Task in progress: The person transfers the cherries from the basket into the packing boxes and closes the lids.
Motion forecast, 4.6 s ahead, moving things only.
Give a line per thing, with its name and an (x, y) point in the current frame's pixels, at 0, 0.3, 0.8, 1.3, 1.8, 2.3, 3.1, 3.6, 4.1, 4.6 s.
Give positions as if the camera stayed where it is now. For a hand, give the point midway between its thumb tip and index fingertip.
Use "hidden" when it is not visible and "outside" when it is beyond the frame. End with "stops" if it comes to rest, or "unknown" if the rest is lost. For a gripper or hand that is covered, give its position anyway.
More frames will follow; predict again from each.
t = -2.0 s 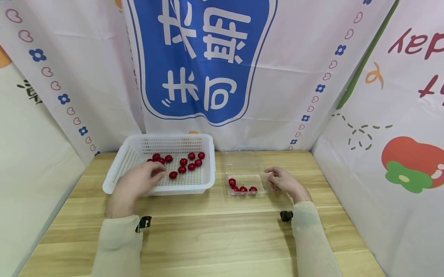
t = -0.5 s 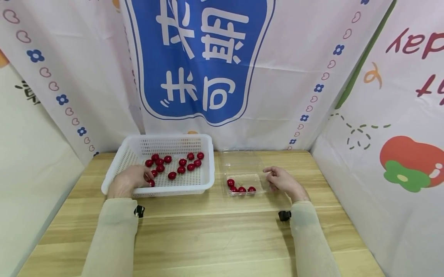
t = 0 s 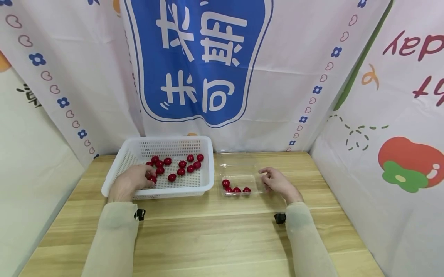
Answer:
red cherry: (153, 179) (154, 170) (170, 167) (185, 166) (202, 166) (222, 169) (236, 183) (236, 179) stops
left hand: (148, 181) (153, 174) (166, 167) (182, 167) (199, 166) (218, 169) (230, 181) (214, 170) (187, 167) (162, 171)

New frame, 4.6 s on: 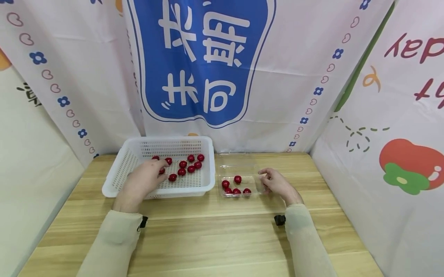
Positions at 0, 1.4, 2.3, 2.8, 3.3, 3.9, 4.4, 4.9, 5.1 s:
red cherry: hidden (156, 182) (166, 173) (178, 171) (193, 169) (212, 171) (229, 177) (236, 184) (235, 184)
left hand: (163, 171) (150, 188) (164, 179) (178, 173) (192, 171) (210, 171) (227, 178) (231, 185) (232, 182)

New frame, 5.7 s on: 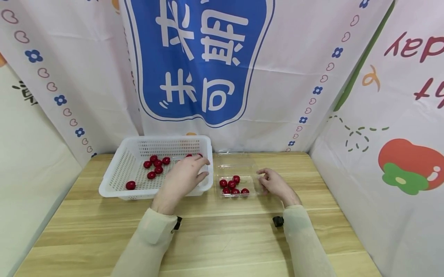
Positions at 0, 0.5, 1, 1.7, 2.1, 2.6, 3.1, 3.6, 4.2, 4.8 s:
red cherry: (130, 185) (130, 185) hidden hidden (141, 181) (142, 181) (152, 171) (165, 165) (186, 162) (213, 167)
left hand: (203, 169) (177, 167) (151, 172) (137, 177) (136, 181) (137, 182) (150, 173) (164, 165) (185, 162) (211, 167)

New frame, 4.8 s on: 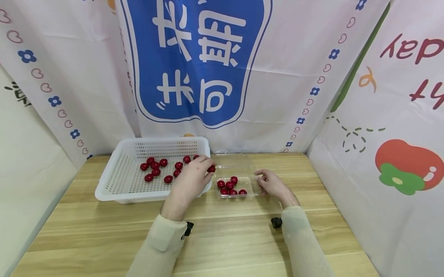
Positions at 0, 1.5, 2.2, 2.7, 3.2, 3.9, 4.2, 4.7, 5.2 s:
red cherry: (211, 168) (235, 180) (242, 177) stops
red cherry: (168, 179) (168, 179) hidden hidden hidden (170, 184) (170, 179) (174, 170) hidden
left hand: (209, 168) (229, 180) (186, 165) (172, 171) (172, 177) (169, 188) (168, 183) (172, 172) (189, 164)

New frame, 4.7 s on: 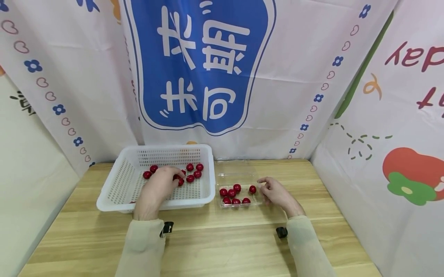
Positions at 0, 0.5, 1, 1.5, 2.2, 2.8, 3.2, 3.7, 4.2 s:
red cherry: (177, 177) hidden hidden hidden hidden (244, 191) stops
left hand: (176, 179) (192, 172) (213, 175) (229, 190) (235, 200) (229, 188) (215, 178) (195, 173) (184, 177)

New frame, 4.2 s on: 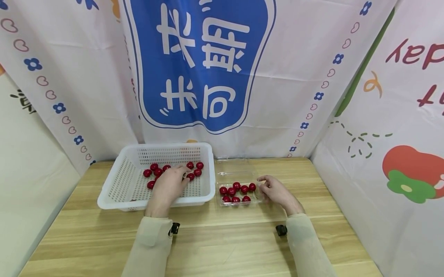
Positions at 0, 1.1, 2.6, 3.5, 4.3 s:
red cherry: hidden hidden (189, 177) (207, 172) hidden
left hand: (184, 175) (182, 189) (186, 179) (206, 172) (223, 185)

